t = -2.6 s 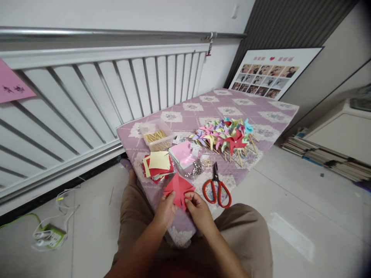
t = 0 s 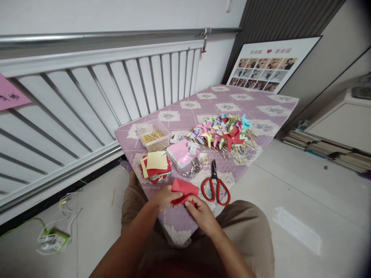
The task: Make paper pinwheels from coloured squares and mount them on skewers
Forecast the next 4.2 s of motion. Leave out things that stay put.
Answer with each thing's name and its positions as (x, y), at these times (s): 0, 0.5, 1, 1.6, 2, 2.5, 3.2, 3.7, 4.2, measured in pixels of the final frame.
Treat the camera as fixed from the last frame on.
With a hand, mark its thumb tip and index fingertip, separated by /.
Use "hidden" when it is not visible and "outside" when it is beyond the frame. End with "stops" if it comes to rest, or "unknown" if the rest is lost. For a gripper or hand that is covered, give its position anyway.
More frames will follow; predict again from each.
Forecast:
red paper pinwheel square: (184, 191) (183, 192) (182, 192) (182, 192) (182, 193) (182, 193) (188, 205) (187, 207) (187, 200)
right hand: (185, 201)/(183, 205) (184, 200)/(186, 206) (184, 200)/(188, 206) (185, 200)/(188, 206) (184, 201)/(188, 206) (184, 201)/(187, 206) (191, 201)/(190, 195) (186, 210)/(181, 206) (186, 199)/(185, 197)

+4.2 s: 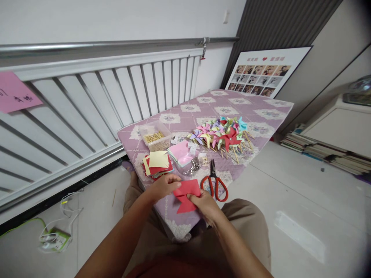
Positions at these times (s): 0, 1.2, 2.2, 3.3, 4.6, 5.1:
left hand: (180, 185)/(180, 184) (185, 192)/(185, 188) (183, 192)/(183, 189) (184, 194)/(185, 191) (185, 196)/(185, 197) (184, 195)/(186, 194)
right hand: (186, 193)/(185, 192) (188, 190)/(186, 188) (193, 202)/(191, 195) (189, 209)/(184, 207) (188, 199)/(191, 207) (188, 196)/(192, 197)

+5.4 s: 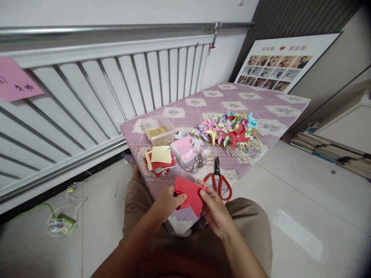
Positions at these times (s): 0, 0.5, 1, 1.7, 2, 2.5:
red paper pinwheel square: (189, 194) (190, 199) (188, 203) (188, 194) stops
left hand: (187, 195)/(189, 196) (184, 203)/(181, 205) (183, 205)/(178, 206) (186, 200)/(186, 190) (187, 195)/(187, 191) (186, 192)/(185, 191)
right hand: (201, 188)/(199, 180) (191, 204)/(189, 204) (189, 206)/(185, 207) (188, 192)/(188, 192) stops

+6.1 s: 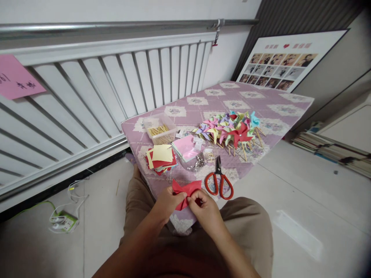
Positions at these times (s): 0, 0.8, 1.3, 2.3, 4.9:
left hand: (186, 194)/(186, 196) (187, 195)/(186, 197) (186, 196)/(186, 198) (187, 195)/(187, 198) (182, 189)/(178, 191)
right hand: (189, 196)/(193, 204) (191, 194)/(189, 191) (187, 195)/(187, 194) (188, 194)/(189, 193) (196, 203)/(187, 203)

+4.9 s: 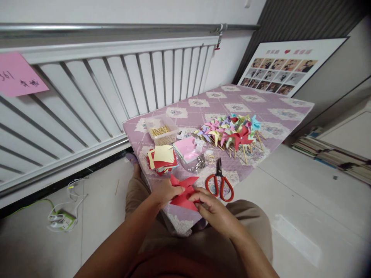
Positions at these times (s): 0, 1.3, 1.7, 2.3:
right hand: (197, 204)/(188, 203) (193, 196)/(197, 204) stops

